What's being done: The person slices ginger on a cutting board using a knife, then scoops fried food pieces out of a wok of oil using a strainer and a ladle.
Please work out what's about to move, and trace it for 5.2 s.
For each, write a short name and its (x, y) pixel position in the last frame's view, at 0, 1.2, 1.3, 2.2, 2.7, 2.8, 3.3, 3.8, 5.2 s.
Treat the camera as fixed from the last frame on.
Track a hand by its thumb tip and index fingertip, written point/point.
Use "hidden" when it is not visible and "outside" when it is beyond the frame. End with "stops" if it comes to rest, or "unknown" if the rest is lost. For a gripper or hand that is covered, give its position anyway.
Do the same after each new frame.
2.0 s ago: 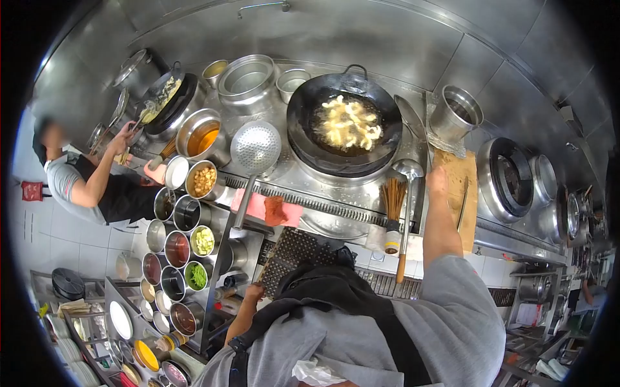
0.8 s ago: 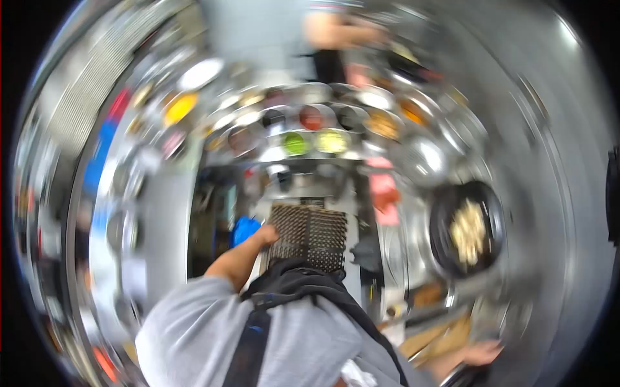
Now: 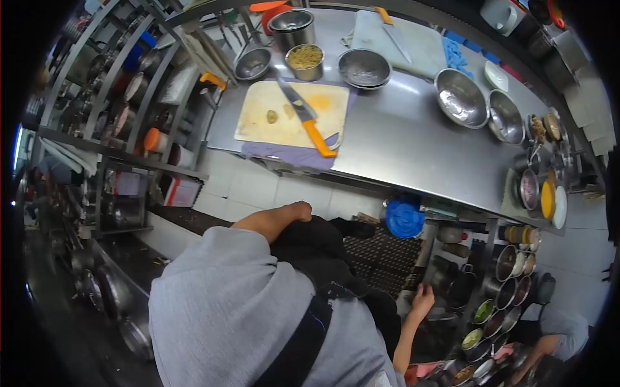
orange-handled chef's knife: (304, 114) (320, 121) (316, 120) (314, 124) (311, 147) (309, 148) (327, 149) (317, 148) (292, 134)
left hand: (309, 217)/(306, 215) (253, 80)/(254, 79) (252, 78)/(253, 78) (273, 97)/(280, 88) (276, 122)/(285, 113) (273, 119)/(281, 111) (285, 109)/(287, 103) (287, 102)/(288, 103) (267, 114)/(268, 109)
right hand: (423, 282)/(427, 279) (305, 139)/(311, 117) (302, 137)/(308, 116) (301, 140)/(307, 120) (307, 167)/(309, 143) (305, 169)/(306, 146) (305, 175)/(318, 161) (296, 174)/(309, 162) (278, 137)/(284, 138)

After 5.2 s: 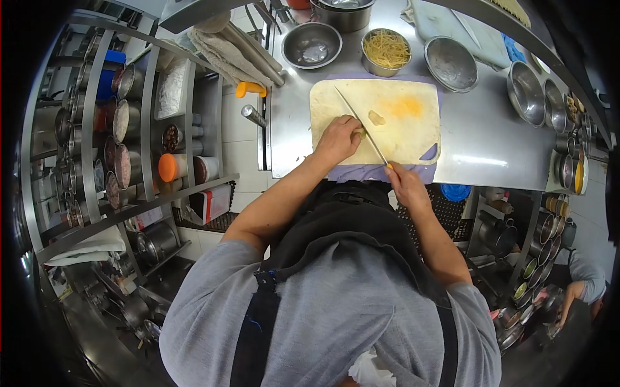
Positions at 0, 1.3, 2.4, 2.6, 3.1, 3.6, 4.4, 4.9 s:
orange-handled chef's knife: (369, 137) (361, 123) (359, 119) (369, 121) (363, 126) (354, 122) (359, 129) (358, 128)
right hand: (389, 167)/(390, 164) (380, 150)/(381, 146) (379, 147)/(379, 145) (389, 149)/(389, 146) (382, 154)/(383, 151) (373, 146)/(375, 143) (382, 158)/(382, 154) (380, 157)/(382, 153)

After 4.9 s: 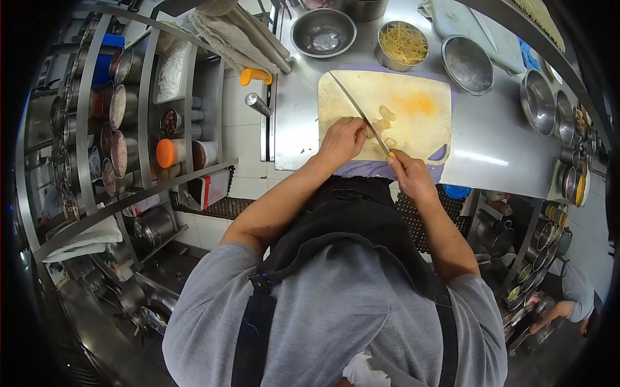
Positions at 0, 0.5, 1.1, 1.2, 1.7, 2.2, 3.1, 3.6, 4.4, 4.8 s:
right hand: (391, 157)/(392, 152) (391, 156)/(392, 152) (393, 160)/(393, 157) (389, 156)/(390, 152) (394, 162)/(394, 159) (390, 157)/(391, 154) (387, 151)/(387, 149) (382, 147)/(383, 144) (392, 163)/(392, 163) (388, 158)/(389, 155)

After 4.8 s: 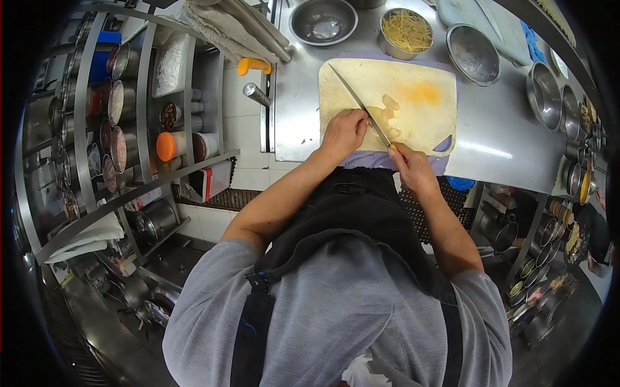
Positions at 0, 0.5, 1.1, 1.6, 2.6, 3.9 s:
orange-handled chef's knife: (369, 116) (367, 110) (366, 108) (359, 106) (403, 122) (421, 113)
piece of ginger: (371, 122) (371, 122) (371, 122) (371, 122) (387, 138) (390, 132)
left hand: (365, 119)/(365, 115) (365, 119)/(364, 117) (366, 119)/(364, 118) (365, 120)/(365, 117) (374, 103)/(381, 101) (372, 122)/(385, 115)
right hand: (392, 148)/(393, 146) (389, 141)/(387, 141) (385, 139)/(385, 142) (380, 135)/(381, 129) (413, 159)/(412, 156) (394, 143)/(404, 130)

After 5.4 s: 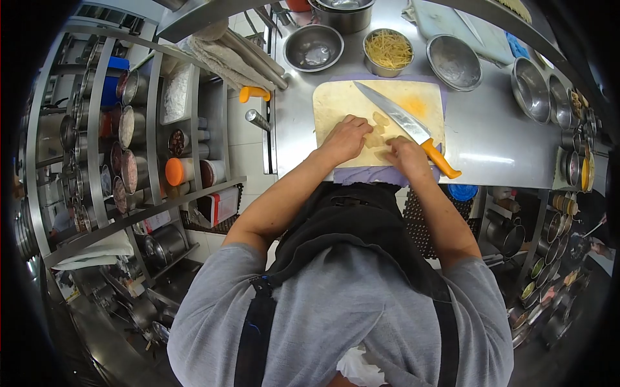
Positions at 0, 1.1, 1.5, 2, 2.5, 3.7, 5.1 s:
left hand: (362, 137)/(370, 129) (360, 139)/(367, 131) (361, 138)/(368, 132) (361, 139)/(369, 130) (370, 132)/(374, 119) (372, 117)/(376, 115) (386, 147)/(390, 128)
right hand: (387, 151)/(389, 143) (386, 142)/(388, 132) (384, 143)/(387, 140) (382, 134)/(386, 134) (387, 128)/(388, 116) (387, 125)/(391, 125) (423, 217)/(424, 217)

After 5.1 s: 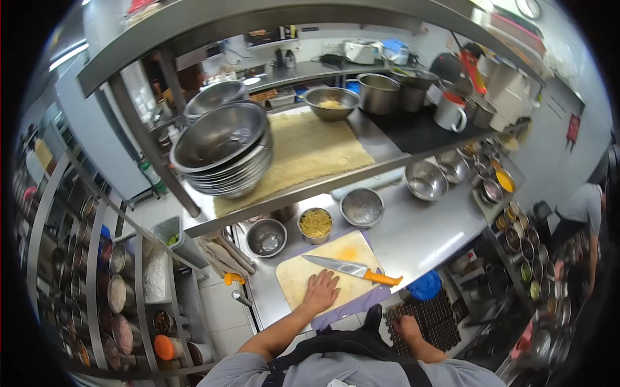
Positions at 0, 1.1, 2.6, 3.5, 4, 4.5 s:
left hand: (338, 289)/(336, 275) (423, 326)/(420, 321) (472, 273)/(471, 271) (528, 301)/(524, 299) (541, 325)/(537, 328) (542, 324)/(541, 325)
right hand: (393, 321)/(395, 321) (451, 371)/(448, 377) (462, 378)/(454, 383) (444, 386)/outside (474, 373)/(467, 376) outside

